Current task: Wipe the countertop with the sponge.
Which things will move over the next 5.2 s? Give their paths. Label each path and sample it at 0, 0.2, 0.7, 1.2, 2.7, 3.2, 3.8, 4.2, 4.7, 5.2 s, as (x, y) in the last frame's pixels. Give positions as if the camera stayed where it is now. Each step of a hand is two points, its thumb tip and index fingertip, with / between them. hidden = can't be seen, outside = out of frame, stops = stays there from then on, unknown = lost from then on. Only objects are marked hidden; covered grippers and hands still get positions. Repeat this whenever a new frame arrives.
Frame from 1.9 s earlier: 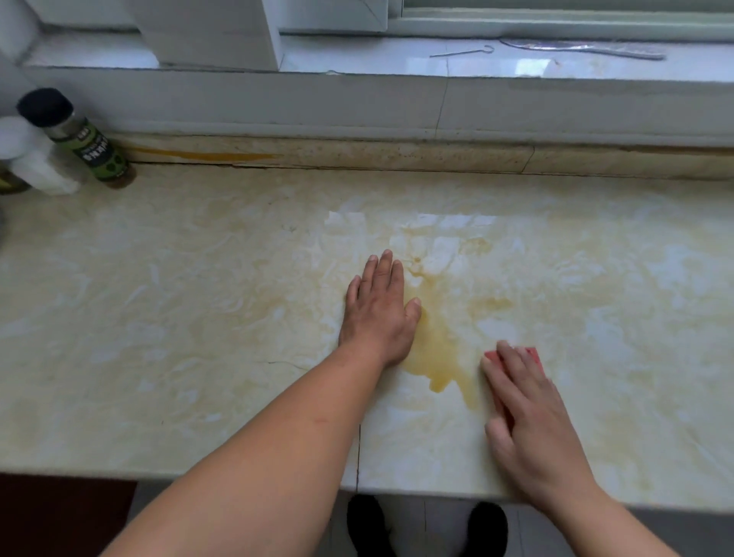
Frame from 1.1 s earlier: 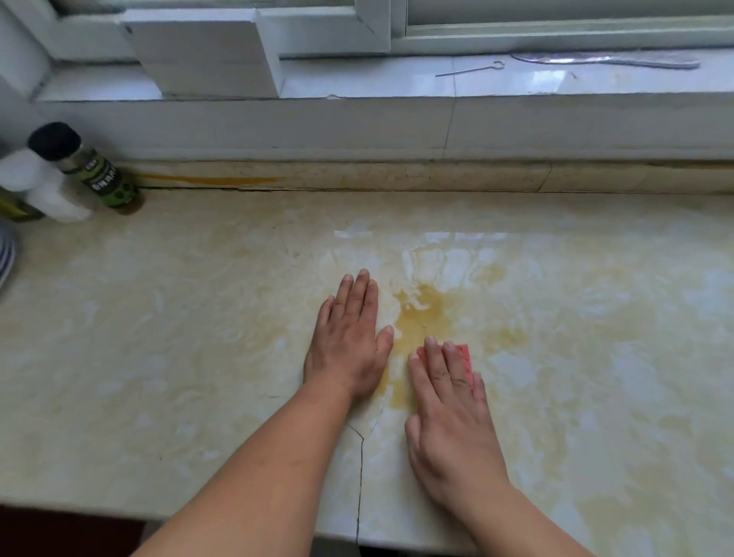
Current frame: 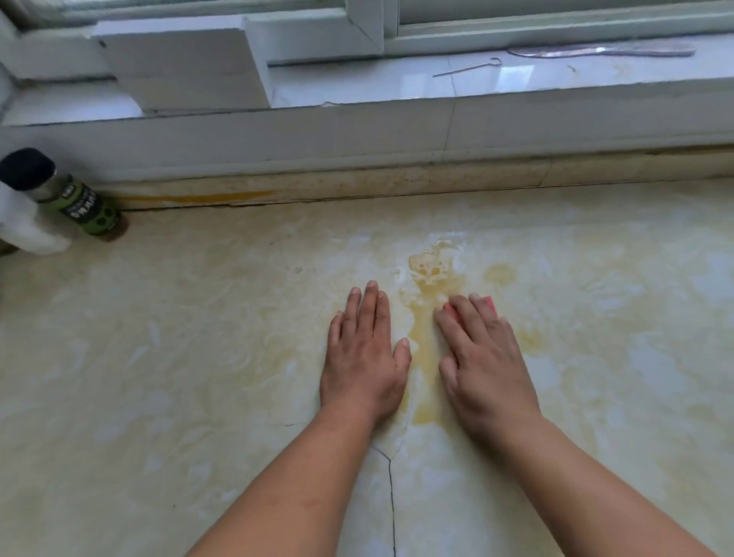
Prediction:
red sponge: (471, 315) (542, 349) (503, 297) (483, 344) (427, 261) (423, 273) (470, 337) (466, 285) (440, 225) (529, 234)
right hand: (451, 355)/(442, 308) (516, 384)/(509, 337) (482, 332)/(475, 285) (462, 390)/(454, 336) (418, 298)/(396, 263) (419, 315)/(391, 279) (453, 386)/(435, 336) (447, 320)/(437, 274) (419, 251)/(418, 213) (499, 258)/(499, 221)

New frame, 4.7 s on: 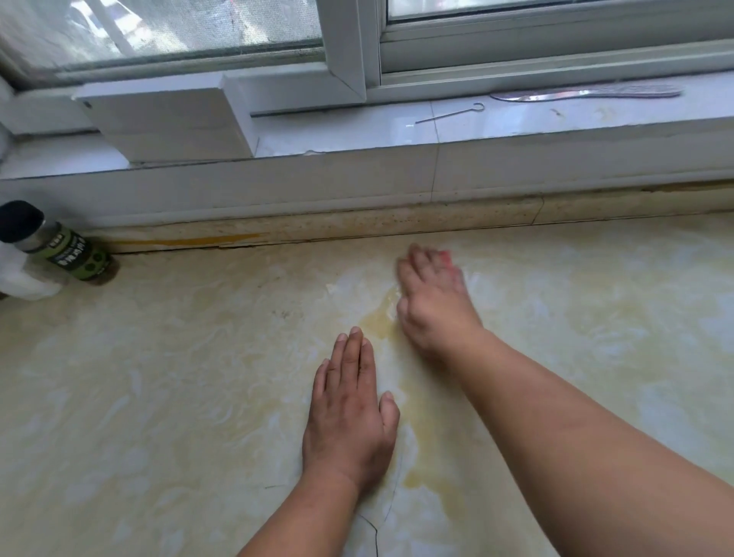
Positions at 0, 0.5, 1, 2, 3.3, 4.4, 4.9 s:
red sponge: (430, 266) (522, 275) (505, 529) (397, 361) (408, 352) (383, 287) (423, 367)
left hand: (386, 389)/(362, 329) (385, 391)/(360, 330) (361, 381)/(346, 327) (344, 390)/(330, 330) stops
right hand: (408, 294)/(407, 253) (492, 300)/(491, 260) outside/(464, 512) (372, 408)/(372, 349) (387, 392)/(383, 350) (366, 317)/(358, 277) (401, 412)/(396, 356)

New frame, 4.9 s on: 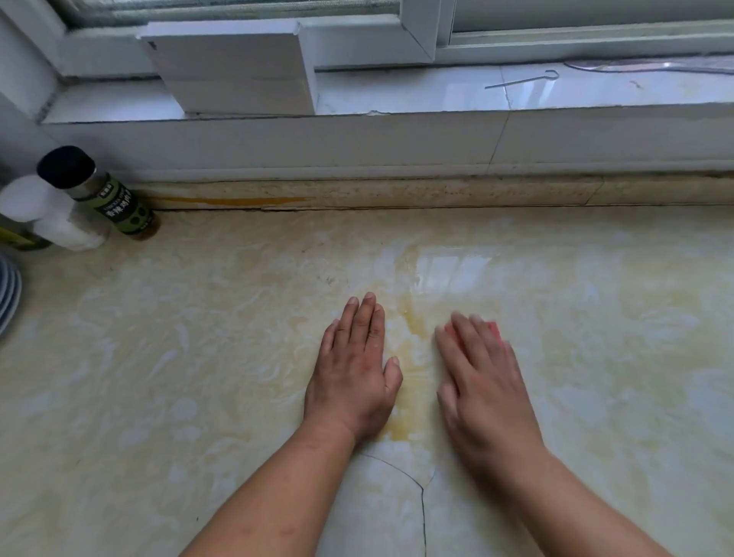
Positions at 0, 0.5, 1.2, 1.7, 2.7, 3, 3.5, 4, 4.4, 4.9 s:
red sponge: (473, 340) (441, 348) (401, 408) (408, 391) (424, 298) (377, 300) (442, 276) (414, 269) (384, 451) (358, 386)
left hand: (395, 355)/(377, 296) (393, 350)/(372, 297) (349, 341)/(335, 292) (352, 343)/(336, 291) (348, 344)/(339, 291) (344, 343)/(338, 292) (344, 345)/(337, 291) (343, 346)/(338, 292) (321, 335)/(317, 287) (292, 346)/(276, 293)
right hand: (449, 382)/(443, 328) (418, 394)/(410, 338) (368, 450)/(376, 385) (377, 440)/(377, 380) (394, 327)/(402, 281) (355, 339)/(351, 298) (416, 301)/(420, 262) (389, 297)/(391, 255) (349, 517)/(350, 440) (324, 434)/(332, 371)

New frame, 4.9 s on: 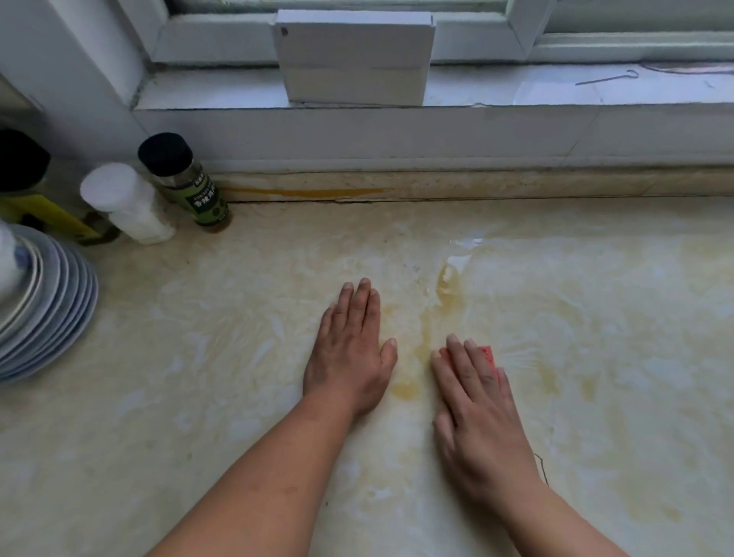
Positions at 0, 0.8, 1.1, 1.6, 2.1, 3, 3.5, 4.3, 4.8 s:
red sponge: (468, 365) (483, 252) (448, 294) (453, 343) (438, 323) (464, 247) (437, 416) (393, 372) (391, 373)
left hand: (392, 331)/(370, 280) (392, 330)/(371, 279) (394, 330)/(371, 279) (394, 332)/(372, 281) (395, 334)/(372, 281) (393, 332)/(371, 281) (374, 330)/(364, 283) (337, 361)/(320, 310) (335, 365)/(322, 309)
right hand: (442, 413)/(435, 354) (455, 271)/(461, 236) (430, 333)/(421, 290) (433, 389)/(423, 337) (415, 366)/(408, 314) (443, 275)/(436, 242) (413, 478)/(401, 410) (366, 424)/(363, 362) (365, 425)/(360, 363)

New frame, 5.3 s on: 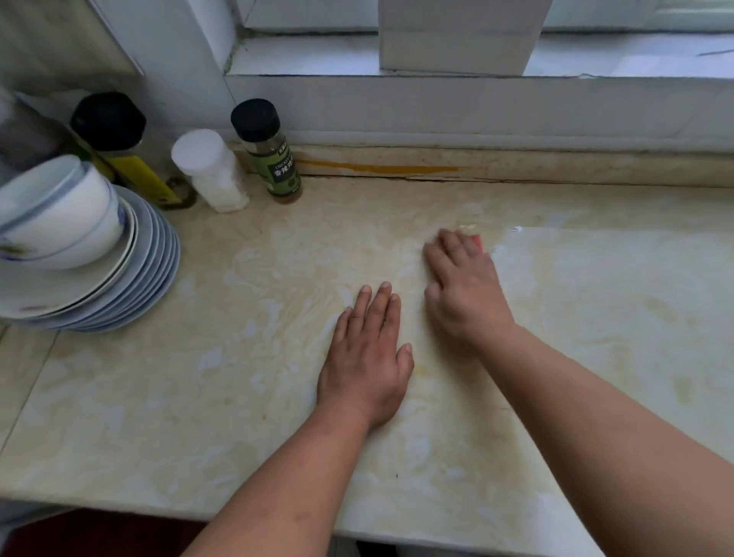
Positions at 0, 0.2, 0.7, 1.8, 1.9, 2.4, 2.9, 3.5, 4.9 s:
red sponge: (460, 250) (454, 329) (485, 352) (570, 333) (529, 340) outside (471, 399) (414, 350) (378, 328)
left hand: (409, 341)/(395, 287) (409, 340)/(393, 285) (409, 341)/(393, 286) (408, 342)/(390, 289) (408, 342)/(390, 289) (409, 343)/(391, 289) (405, 337)/(392, 286) (347, 346)/(333, 296) (341, 348)/(325, 296)
right hand: (434, 283)/(430, 247) (433, 378)/(421, 325) (462, 401)/(451, 344) (535, 370)/(533, 317) (503, 382)/(491, 328) (694, 378)/(694, 337) (456, 461)/(439, 398) (386, 394)/(387, 337) (355, 370)/(353, 317)

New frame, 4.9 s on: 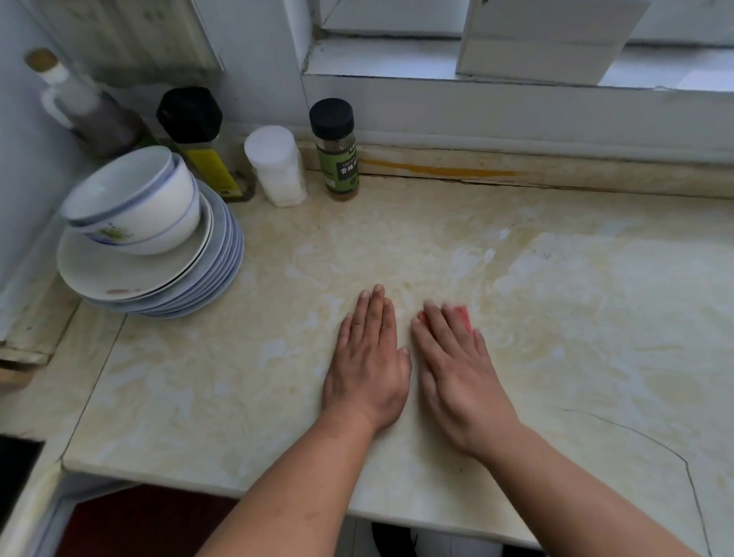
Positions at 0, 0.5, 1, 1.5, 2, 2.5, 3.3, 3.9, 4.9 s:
red sponge: (446, 325) (462, 327) (491, 318) (528, 274) (511, 263) (580, 248) (516, 372) (520, 443) (499, 395)
left hand: (407, 343)/(386, 292) (409, 345)/(391, 291) (408, 346)/(391, 293) (404, 350)/(389, 302) (404, 350)/(388, 304) (409, 345)/(392, 291) (408, 343)/(389, 294) (427, 358)/(408, 306) (439, 396)/(418, 340)
right hand: (424, 365)/(418, 314) (432, 363)/(437, 309) (463, 355)/(464, 304) (499, 306)/(503, 262) (484, 296)/(486, 251) (549, 277)/(546, 249) (489, 427)/(486, 359) (488, 502)/(489, 426) (464, 438)/(472, 375)

